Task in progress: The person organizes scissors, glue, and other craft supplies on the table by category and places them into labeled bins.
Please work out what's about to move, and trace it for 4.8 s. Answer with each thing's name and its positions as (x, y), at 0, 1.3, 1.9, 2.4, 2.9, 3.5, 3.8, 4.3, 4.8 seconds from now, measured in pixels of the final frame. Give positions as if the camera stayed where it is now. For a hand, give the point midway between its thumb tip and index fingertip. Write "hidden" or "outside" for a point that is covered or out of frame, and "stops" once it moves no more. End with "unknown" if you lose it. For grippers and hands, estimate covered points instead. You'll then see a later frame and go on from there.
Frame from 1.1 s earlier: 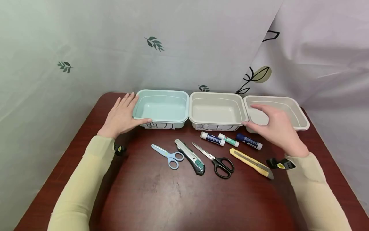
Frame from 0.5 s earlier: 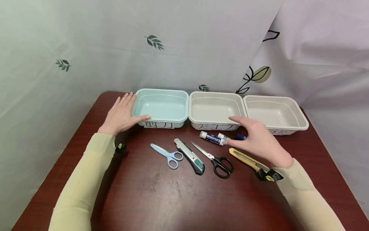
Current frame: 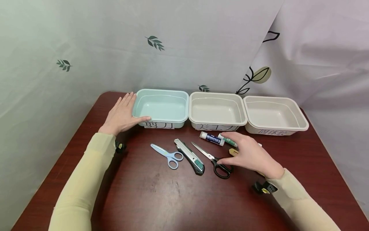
black-handled scissors: (214, 160) (214, 160) (214, 160) (214, 151) (203, 129) (186, 100) (173, 97) (166, 104) (166, 111)
right hand: (218, 150) (216, 169) (218, 169) (218, 160) (207, 138) (188, 107) (175, 102) (168, 107) (167, 110)

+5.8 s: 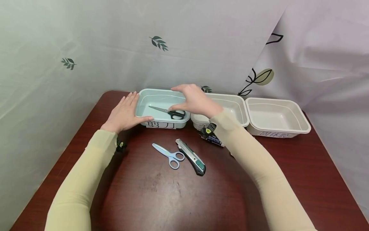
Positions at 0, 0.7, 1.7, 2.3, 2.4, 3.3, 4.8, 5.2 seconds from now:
light blue scissors: (170, 155) (170, 155) (170, 155) (169, 155) (169, 155) (163, 161) stops
right hand: (167, 98) (172, 112) (166, 152) (164, 163) (164, 164) (163, 168) (170, 174) (169, 172)

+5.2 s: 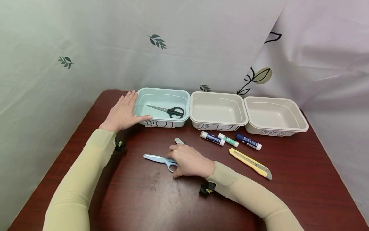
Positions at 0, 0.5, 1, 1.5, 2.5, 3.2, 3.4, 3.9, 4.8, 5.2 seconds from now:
light blue scissors: (164, 161) (167, 154) (179, 144) (186, 132) (169, 93) (164, 105) (162, 111) stops
right hand: (168, 171) (170, 162) (180, 153) (186, 139) (168, 98) (163, 107) (162, 106) (162, 96) (178, 93) (187, 101)

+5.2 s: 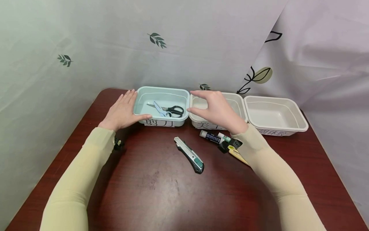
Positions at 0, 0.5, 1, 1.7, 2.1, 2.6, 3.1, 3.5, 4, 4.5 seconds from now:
right hand: (186, 100) (189, 114) (188, 131) (187, 149) (186, 152) (183, 154) (183, 154) (183, 153) (184, 153) (184, 150)

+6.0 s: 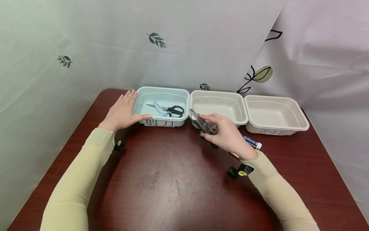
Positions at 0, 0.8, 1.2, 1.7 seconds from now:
silver and green utility knife: (204, 127) (214, 105) (220, 94) (222, 89)
right hand: (199, 126) (210, 102) (217, 90) (218, 86)

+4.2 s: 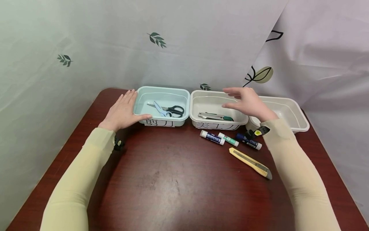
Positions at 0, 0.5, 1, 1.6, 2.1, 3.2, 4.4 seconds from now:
right hand: (221, 98) (228, 105) (233, 116) (235, 132) (239, 145) (245, 163) (247, 164)

